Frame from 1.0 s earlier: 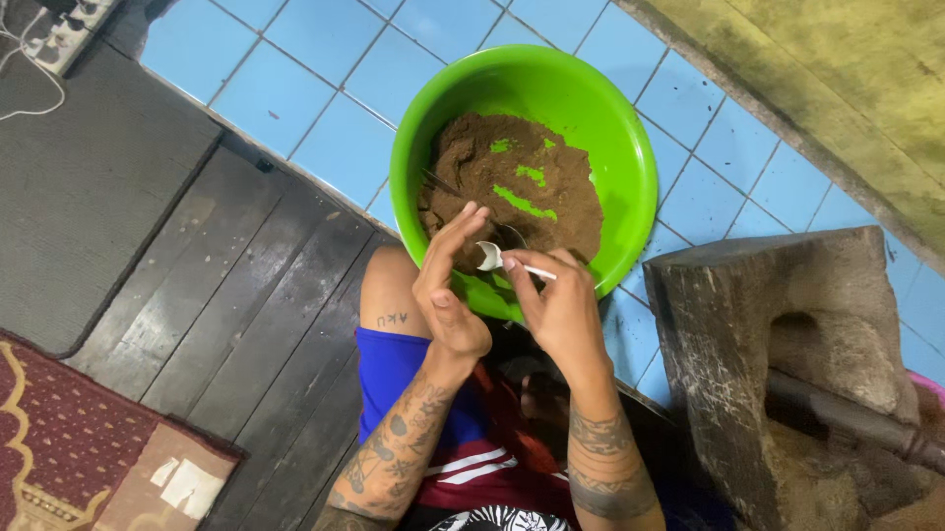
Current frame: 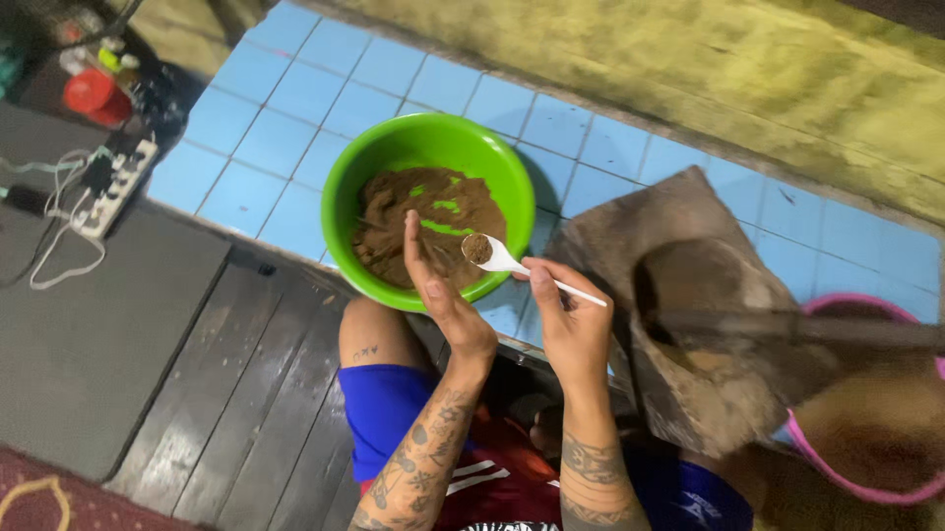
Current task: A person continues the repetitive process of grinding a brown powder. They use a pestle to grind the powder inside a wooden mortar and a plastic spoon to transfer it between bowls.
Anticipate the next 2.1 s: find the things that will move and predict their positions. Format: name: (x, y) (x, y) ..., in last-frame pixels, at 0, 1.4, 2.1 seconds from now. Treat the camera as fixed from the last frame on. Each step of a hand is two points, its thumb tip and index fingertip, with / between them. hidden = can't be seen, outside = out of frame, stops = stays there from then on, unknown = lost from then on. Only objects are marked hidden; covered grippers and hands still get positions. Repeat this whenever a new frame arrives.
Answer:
white plastic spoon: (529, 271) (742, 349) (715, 330)
left hand: (425, 285)/(406, 220) (697, 325)/(713, 272) (702, 244)/(726, 220)
right hand: (532, 269)/(520, 261) (736, 355)/(730, 339) (711, 337)/(698, 321)

